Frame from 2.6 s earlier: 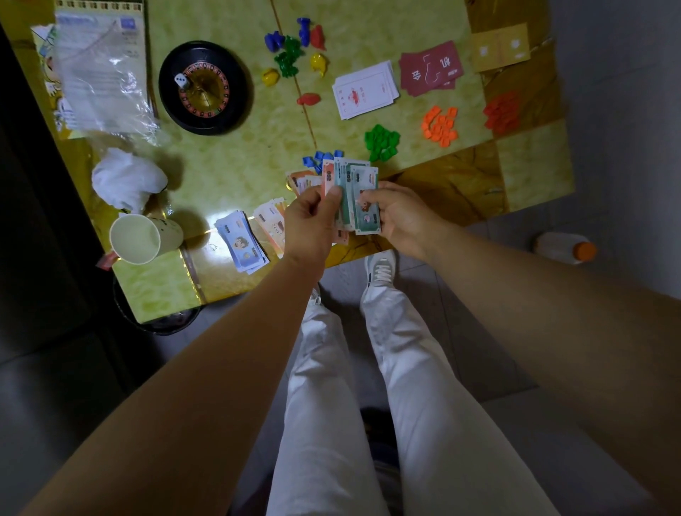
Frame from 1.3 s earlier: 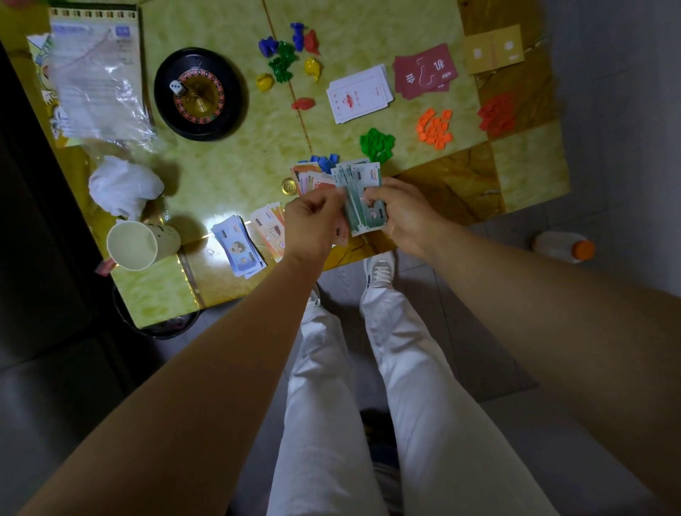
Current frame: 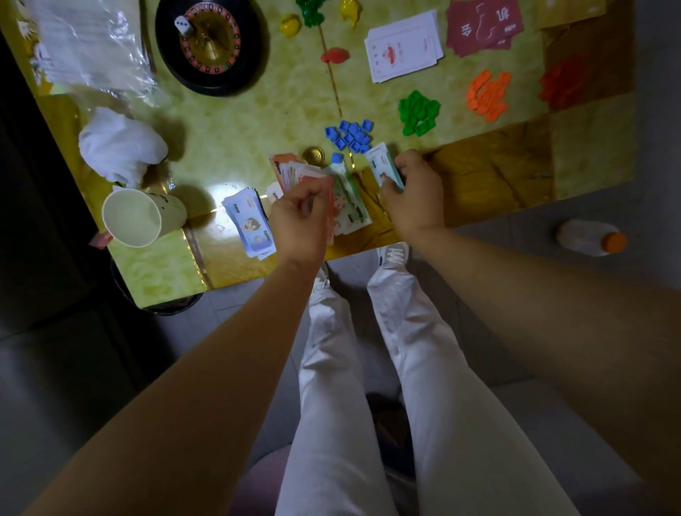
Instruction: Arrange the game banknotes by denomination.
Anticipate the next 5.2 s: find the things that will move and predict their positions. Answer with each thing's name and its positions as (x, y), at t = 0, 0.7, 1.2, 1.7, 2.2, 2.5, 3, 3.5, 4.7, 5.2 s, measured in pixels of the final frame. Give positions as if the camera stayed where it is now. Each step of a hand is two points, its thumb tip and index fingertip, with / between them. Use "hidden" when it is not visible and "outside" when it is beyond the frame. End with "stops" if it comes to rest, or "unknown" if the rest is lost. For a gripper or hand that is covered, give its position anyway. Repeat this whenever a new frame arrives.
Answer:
mixed stack of game banknotes: (306, 189) (313, 188) (348, 176) (370, 161) (375, 152) (376, 156) (388, 158) (407, 162) (358, 175) (352, 168)
bunch of teal banknotes: (385, 170) (379, 184) (411, 189) stops
bunch of red banknotes: hidden (321, 197) (361, 194) (404, 177) (417, 175) (428, 174) (451, 167) (454, 148) (434, 160) (427, 175)
bunch of purple banknotes: hidden hidden hidden hidden hidden hidden hidden (417, 172) (376, 201) (373, 198)
left hand: (320, 194)/(333, 186) (324, 197)/(270, 168) (358, 185)/(360, 165) (385, 181)/(387, 156) (393, 169)/(392, 148) (398, 178)/(397, 156) (412, 171)/(404, 155) (390, 164)/(412, 116) (363, 180)/(376, 164) (358, 178)/(374, 161)
right hand: (386, 179)/(391, 170) (388, 181)/(406, 160) (369, 162)/(373, 157) (401, 158)/(399, 152) (412, 163)/(408, 158) (417, 168)/(418, 161) (440, 161)/(443, 157) (455, 151)/(447, 145) (444, 167)/(442, 162) (437, 176)/(437, 163)

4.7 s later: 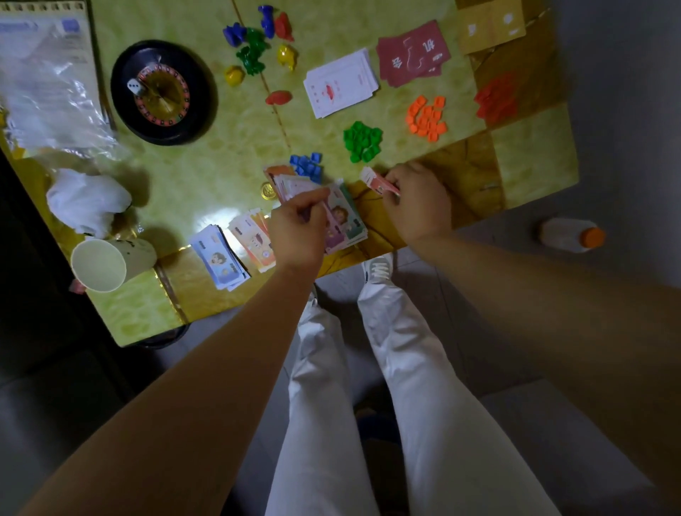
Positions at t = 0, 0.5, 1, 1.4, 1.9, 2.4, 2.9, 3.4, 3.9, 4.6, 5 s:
mixed stack of game banknotes: (309, 204) (301, 199) (302, 206) (320, 207) (328, 197) (340, 188) (378, 180) (392, 180) (401, 182) (410, 184) (368, 197)
bunch of red banknotes: (380, 183) (378, 196) (374, 194) (390, 193) stops
bunch of purple banknotes: (329, 227) (323, 224) (322, 226) (328, 220) (346, 217) (376, 208) (424, 199) (443, 199) (458, 192) (457, 182) (439, 169)
left hand: (313, 209)/(325, 192) (308, 207)/(322, 191) (313, 213)/(323, 194) (333, 212)/(290, 188) (335, 217)/(330, 190) (361, 207)/(350, 184) (392, 195)/(390, 174) (411, 193)/(408, 174) (418, 195)/(405, 174) (417, 195)/(432, 169) (367, 202)/(378, 181)
right hand: (392, 188)/(390, 183) (388, 197)/(388, 184) (385, 193)/(398, 177) (348, 185)/(353, 193) (354, 203)/(352, 200) (382, 201)/(379, 191) (416, 195)/(413, 185) (432, 198)/(428, 185) (445, 190)/(447, 184) (448, 180)/(447, 169) (442, 179)/(444, 171)

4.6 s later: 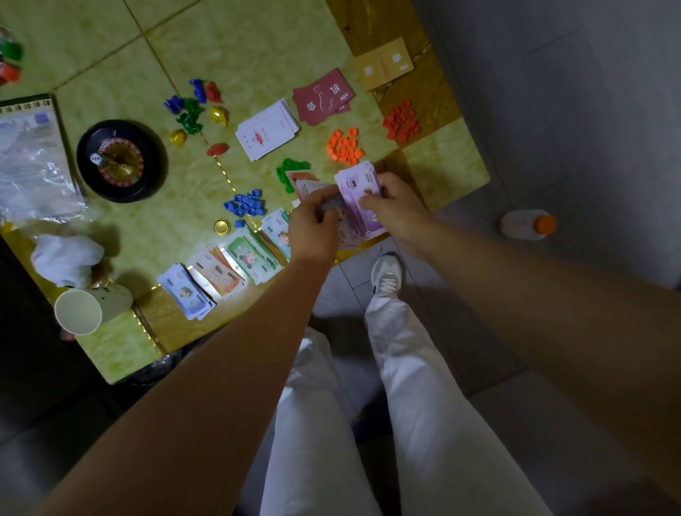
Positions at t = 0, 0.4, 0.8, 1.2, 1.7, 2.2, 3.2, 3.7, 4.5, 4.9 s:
mixed stack of game banknotes: (325, 206) (296, 221) (281, 224) (279, 217) (283, 218) (312, 207) (318, 193) (321, 186) (327, 183) (331, 170)
bunch of purple banknotes: (362, 199) (356, 190) (344, 189) (347, 194) (345, 195) (349, 203) (357, 218) stops
bunch of indigo banknotes: hidden (307, 229) (294, 233) (295, 229) (292, 221) (336, 208) (368, 173) (367, 167) (372, 166) (376, 160)
left hand: (329, 215)/(342, 191) (294, 226)/(305, 207) (282, 227)/(290, 209) (280, 221)/(290, 203) (285, 225)/(248, 182) (318, 213)/(314, 193) (322, 202)/(342, 183) (337, 181)/(347, 188) (350, 172)/(354, 190) (340, 173)/(347, 176)
right hand: (360, 198)/(361, 189) (363, 197)/(365, 189) (353, 198)/(356, 185) (356, 200)/(361, 184) (356, 200)/(365, 180) (323, 190)/(323, 190) (365, 172)/(355, 168) (362, 168)/(356, 162) (367, 168)/(360, 161) (374, 162)/(367, 151)

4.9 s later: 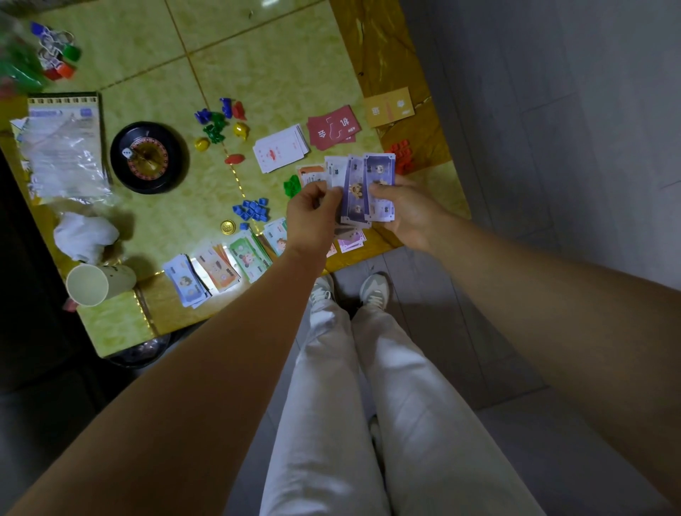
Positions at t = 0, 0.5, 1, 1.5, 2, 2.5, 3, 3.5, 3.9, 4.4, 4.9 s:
mixed stack of game banknotes: (328, 191) (335, 189) (331, 190) (341, 196) (322, 210) (315, 215) (314, 215) (318, 212) (335, 206) (355, 189) (368, 190)
bunch of indigo banknotes: (368, 188) (375, 185) (373, 188) (377, 193) (389, 197) (370, 202) (370, 207) (370, 207) (377, 216) (387, 227) (387, 227)
bunch of grey banknotes: hidden hidden hidden hidden hidden (320, 223) (319, 220) (322, 218) (342, 213) (379, 189) (398, 187)
left hand: (336, 195)/(341, 198) (334, 197)/(353, 182) (354, 196)/(355, 203) (356, 196)/(366, 203) (329, 218)/(339, 209) (326, 217)/(336, 209) (318, 223)/(294, 182) (327, 218)/(320, 207) (335, 205)/(342, 204) (371, 208)/(366, 186) (374, 201)/(376, 186)
right hand: (367, 189)/(363, 180) (372, 185)/(366, 176) (374, 188)/(365, 181) (375, 193)/(374, 185) (395, 208)/(402, 198) (382, 214)/(384, 204) (382, 214)/(405, 191) (378, 206)/(392, 200) (347, 202)/(352, 199) (379, 189)/(378, 188) (397, 193)/(391, 186)

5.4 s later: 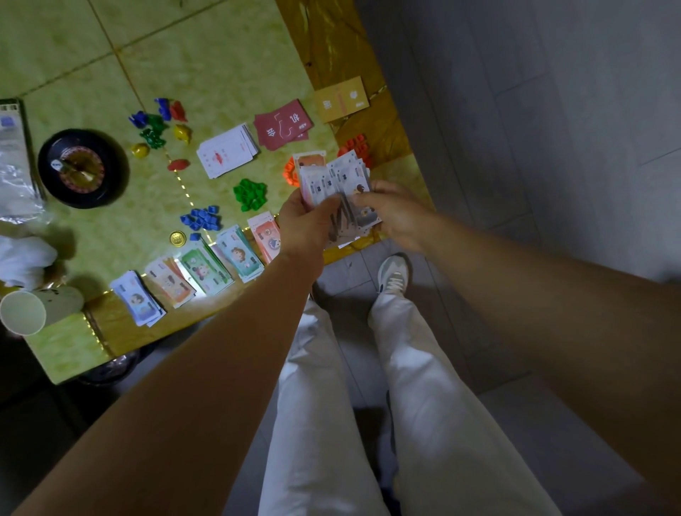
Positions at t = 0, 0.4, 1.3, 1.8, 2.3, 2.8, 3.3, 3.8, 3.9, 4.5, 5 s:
mixed stack of game banknotes: (321, 191) (325, 191) (332, 191) (336, 207) (345, 194) (327, 199) (317, 201) (315, 208) (314, 209) (327, 209) (354, 194)
bunch of grey banknotes: (352, 191) (361, 192) (368, 197) (379, 195) (372, 187) (382, 189) (367, 189) (362, 197) (362, 197) (366, 203) (366, 203)
light blue banknote: hidden hidden hidden (343, 215) (335, 212) (328, 210) (322, 208) (318, 214) (317, 215) (334, 214) (378, 198)
left hand: (332, 204)/(329, 188) (339, 207)/(333, 188) (335, 201)/(343, 191) (326, 218)/(333, 177) (361, 198)/(370, 209) (323, 209)/(336, 196) (314, 209)/(327, 197) (316, 215)/(278, 184) (314, 215)/(282, 191) (330, 211)/(326, 204) (360, 205)/(364, 188)
right hand: (348, 199)/(343, 194) (359, 198)/(354, 194) (366, 202)/(362, 199) (382, 199)/(371, 193) (372, 200)/(365, 193) (397, 196)/(396, 188) (377, 199)/(383, 189) (376, 209)/(382, 191) (376, 210)/(383, 193) (339, 197)/(346, 206) (374, 196)/(372, 196)

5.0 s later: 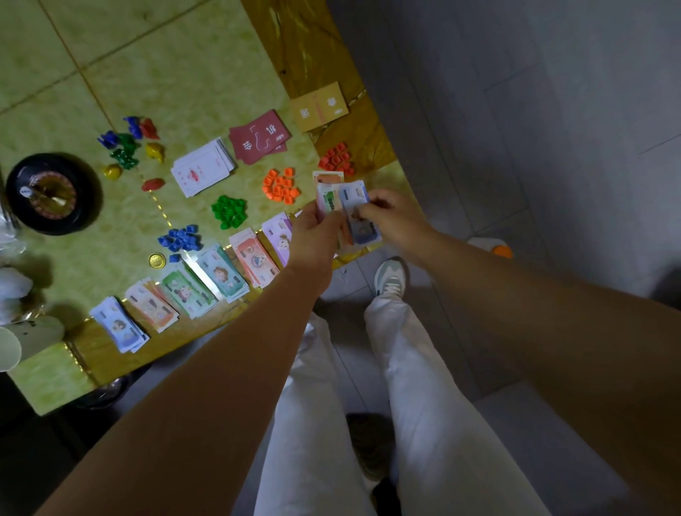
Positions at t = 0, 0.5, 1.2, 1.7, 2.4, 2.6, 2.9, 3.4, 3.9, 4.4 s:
mixed stack of game banknotes: (334, 207) (342, 211) (320, 221) (201, 300) (60, 379) (71, 373) (75, 362) (110, 345) (120, 326) (141, 322)
light blue banknote: (359, 212) (375, 210) (347, 214) (239, 278) (96, 337) (105, 337) (83, 333) stops
orange banknote: hidden (355, 217) (332, 233) (193, 316) (21, 403) (33, 398) (48, 380) (130, 320) (87, 324) (87, 324)
green banknote: (330, 200) (331, 204) (312, 212) (188, 306) (53, 383) (64, 378) (77, 365) (121, 344) (135, 324) (178, 294)
left hand: (341, 219)/(344, 202) (341, 223)/(306, 189) (332, 223)/(335, 212) (213, 308)/(216, 299) (74, 376)/(68, 375) (79, 374)/(84, 366) (95, 361)/(100, 349) (126, 339)/(119, 340) (140, 322)/(137, 316) (151, 328)/(150, 318)
right hand: (356, 208)/(354, 209) (370, 209)/(368, 208) (344, 216)/(343, 211) (246, 269)/(247, 261) (118, 323)/(110, 328) (124, 322)/(121, 323) (100, 359)/(107, 356) (166, 306)/(175, 302) (146, 319)/(147, 324) (194, 291)/(183, 300)

